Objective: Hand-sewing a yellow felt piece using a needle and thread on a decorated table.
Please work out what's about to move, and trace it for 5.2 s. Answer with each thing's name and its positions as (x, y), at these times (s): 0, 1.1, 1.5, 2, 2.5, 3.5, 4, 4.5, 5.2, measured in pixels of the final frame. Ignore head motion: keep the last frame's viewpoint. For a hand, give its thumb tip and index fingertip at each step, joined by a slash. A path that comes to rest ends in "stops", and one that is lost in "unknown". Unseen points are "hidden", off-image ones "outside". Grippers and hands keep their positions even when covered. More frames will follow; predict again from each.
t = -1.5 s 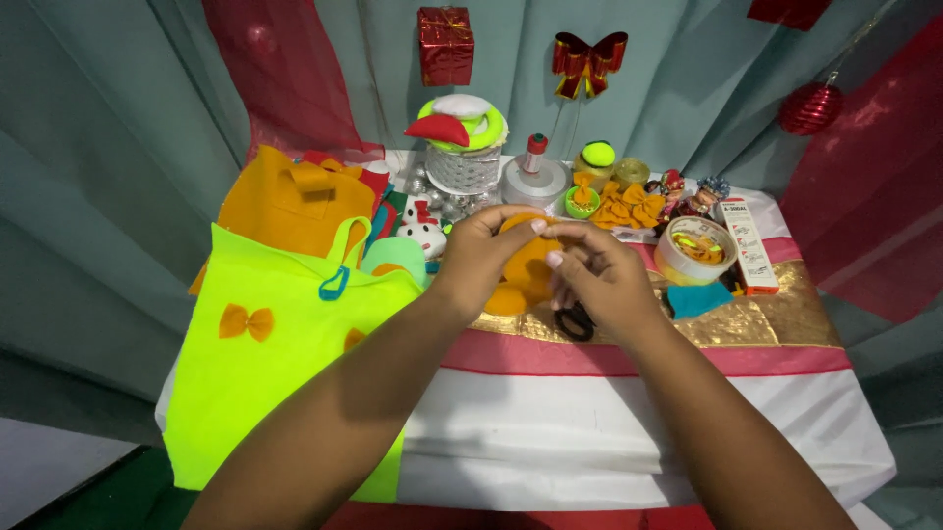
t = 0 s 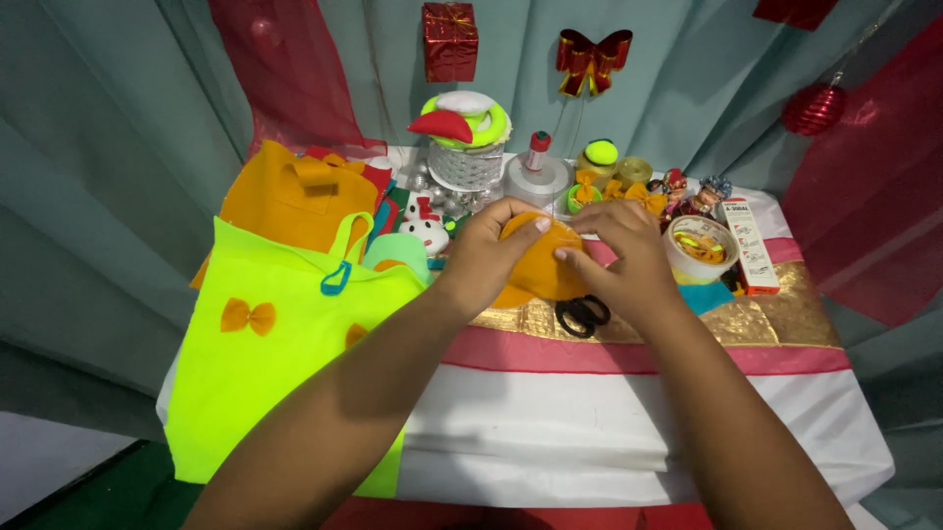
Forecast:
yellow-orange felt piece: (542, 265) (523, 262) (526, 263) (518, 282) (543, 317) (548, 353) (548, 356) (529, 355) (524, 357)
sewing needle with white thread: hidden (660, 187) (658, 188) (592, 221) (579, 237) (730, 187) (782, 175) stops
left hand: (550, 226)/(552, 216) (511, 193)/(512, 187) (508, 191)/(509, 186) (523, 205)/(524, 203) (565, 263)/(574, 254) (586, 299)/(591, 298) (588, 299)/(591, 301) (556, 317)/(593, 302) (579, 326)/(607, 304)
right hand: (560, 246)/(571, 230) (700, 192)/(674, 180) (680, 199)/(677, 174) (609, 221)/(598, 212) (587, 223)/(574, 227) (744, 173)/(746, 185) (810, 168)/(807, 164) stops

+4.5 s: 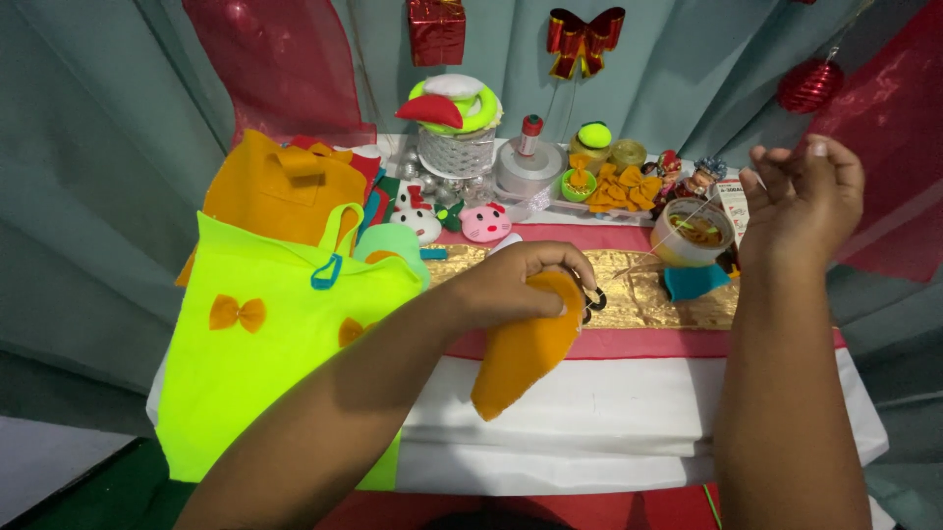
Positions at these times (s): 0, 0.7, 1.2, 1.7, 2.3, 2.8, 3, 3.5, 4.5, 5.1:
yellow-orange felt piece: (526, 344) (521, 347) (518, 346) (515, 348) (516, 349) (510, 350) (508, 350) (507, 352) (536, 280) (523, 268)
sewing needle with white thread: (784, 153) (782, 154) (802, 155) (813, 154) (825, 155) (821, 155) (827, 155) (842, 156) (612, 193) (549, 214)
left hand: (552, 306)/(590, 289) (576, 315)/(604, 292) (574, 312)/(604, 287) (579, 318)/(607, 289) (565, 319)/(608, 292) (570, 324)/(614, 297) (567, 323)/(615, 295) (574, 322)/(617, 292) (539, 224)/(543, 211) (527, 210)/(534, 195)
right hand: (818, 145)/(812, 146) (814, 149)/(809, 149) (831, 154)/(831, 149) (844, 152)/(848, 149) (854, 155)/(856, 150) (848, 154)/(850, 153) (858, 155)/(858, 150) (879, 157)/(875, 157) (618, 199)/(614, 193) (556, 223)/(555, 215)

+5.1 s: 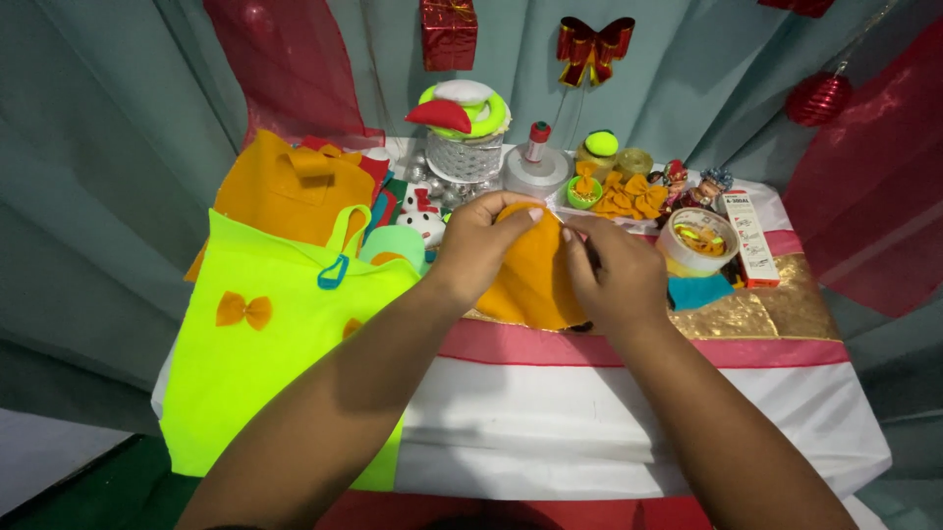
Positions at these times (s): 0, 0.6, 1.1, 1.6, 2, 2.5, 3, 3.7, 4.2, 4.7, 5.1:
yellow-orange felt piece: (532, 271) (533, 269) (534, 267) (534, 267) (537, 267) (543, 277) (547, 254) (552, 269) (548, 259) (540, 258) (535, 264)
sewing needle with white thread: (558, 218) (558, 219) (557, 220) (557, 219) (558, 221) (557, 232) (568, 208) (566, 225) (565, 220) (576, 226) (584, 231)
left hand: (538, 213)/(544, 199) (539, 215)/(547, 202) (540, 214)/(549, 203) (539, 216)/(548, 204) (543, 221)/(553, 209) (549, 236)/(562, 222) (535, 209)/(543, 198) (553, 226)/(560, 215) (537, 215)/(544, 207) (523, 207)/(533, 202) (516, 200)/(527, 195)
right hand: (566, 227)/(565, 220) (575, 233)/(567, 225) (576, 233)/(566, 224) (573, 231)/(566, 227) (569, 233)/(565, 228) (567, 238)/(565, 232) (568, 237)/(578, 206) (565, 229)/(560, 222) (565, 235)/(563, 217) (550, 261)/(549, 251) (583, 239)/(578, 254)

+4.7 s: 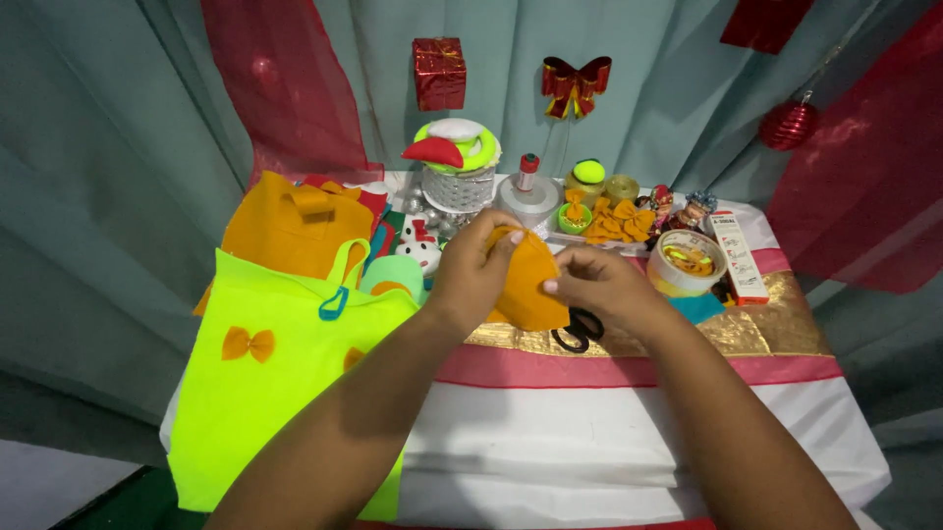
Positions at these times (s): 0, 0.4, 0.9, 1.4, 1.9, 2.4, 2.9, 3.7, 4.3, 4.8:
yellow-orange felt piece: (530, 283) (525, 288) (516, 311) (513, 339) (542, 321) (554, 334) (550, 357) (551, 359) (550, 357) (532, 306)
sewing needle with white thread: (564, 250) (572, 255) (606, 238) (562, 262) (569, 248) (574, 261) (707, 193) (823, 172) (862, 179) (551, 254)
left hand: (513, 235)/(522, 230) (506, 229)/(515, 224) (536, 261)/(539, 249) (558, 290)/(565, 283) (552, 265)/(558, 253) (566, 290)/(566, 270) (571, 317)/(567, 312) (571, 319)/(570, 315) (572, 314)/(569, 309) (531, 250)/(538, 241)
right hand: (541, 285)/(540, 276) (571, 263)/(567, 278) (619, 241)/(612, 249) (561, 250)/(551, 244) (583, 240)/(561, 238) (576, 247)/(569, 245) (722, 185)/(723, 187) (858, 183)/(852, 185) (896, 192)/(875, 177) (555, 261)/(557, 251)

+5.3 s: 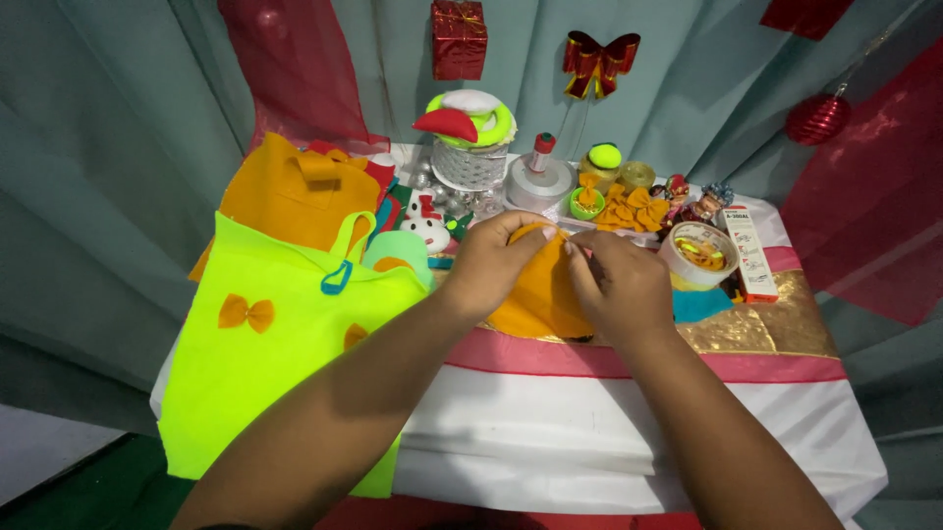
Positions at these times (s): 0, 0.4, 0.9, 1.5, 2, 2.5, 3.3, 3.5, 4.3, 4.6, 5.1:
yellow-orange felt piece: (542, 287) (540, 289) (537, 287) (554, 272) (560, 288) (562, 297) (545, 274) (537, 266) (566, 325) (558, 351) (561, 319)
sewing needle with white thread: (564, 236) (564, 237) (564, 235) (579, 222) (576, 227) (584, 226) (596, 225) (607, 222) (656, 209) (595, 248) (586, 252)
left hand: (551, 232)/(558, 225) (548, 236)/(558, 227) (551, 237)/(558, 224) (546, 223)/(551, 213) (559, 240)/(563, 223) (563, 248)/(575, 234) (526, 214)/(536, 205) (516, 209)/(527, 199) (562, 271)/(579, 261) (579, 295)/(593, 287) (565, 262)/(579, 251)
right hand: (574, 245)/(573, 238) (571, 247)/(572, 243) (559, 246)/(565, 227) (595, 241)/(592, 208) (565, 253)/(579, 220) (562, 254)/(589, 227) (609, 251)/(600, 209) (574, 285)/(581, 298) (682, 200)/(667, 204) (582, 250)/(577, 217) (587, 245)/(582, 249)

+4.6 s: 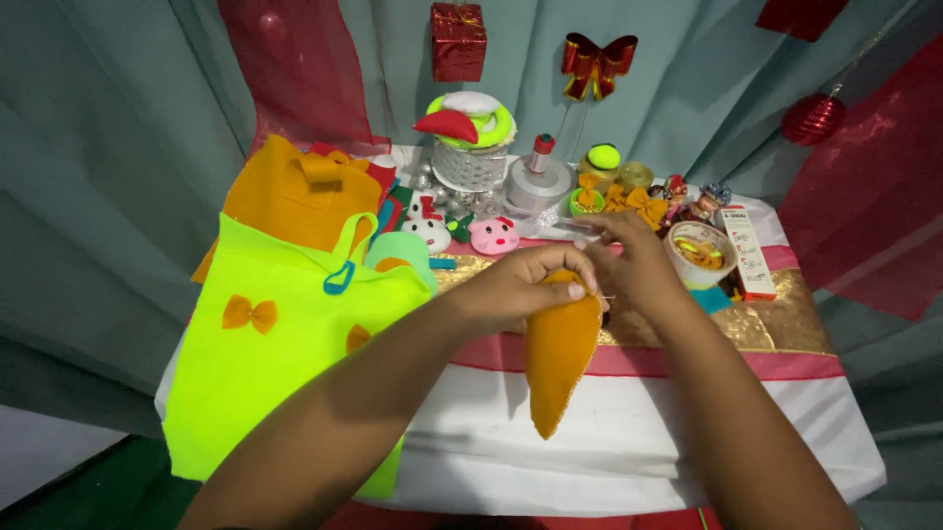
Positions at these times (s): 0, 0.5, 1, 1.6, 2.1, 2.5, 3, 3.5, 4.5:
yellow-orange felt piece: (560, 349) (562, 317) (571, 324) (572, 332) (573, 333) (571, 344) (574, 343) (564, 302) (546, 243)
sewing needle with white thread: (595, 247) (587, 251) (594, 263) (724, 195) (821, 184) (845, 186) (878, 198) (781, 210) (572, 237)
left hand: (580, 293)/(594, 285) (566, 261)/(580, 250) (571, 270)/(588, 261) (576, 277)/(584, 278) (583, 274)/(587, 273) (590, 293)/(593, 290) (586, 287)/(589, 285) (557, 245)/(561, 243) (561, 231)/(563, 216)
right hand: (583, 250)/(578, 217) (588, 245)/(583, 248) (587, 243)/(575, 256) (749, 188)/(751, 189) (851, 185)/(848, 189) (877, 189)/(878, 193) (920, 204)/(908, 208) (863, 179)/(857, 190) (573, 244)/(570, 241)

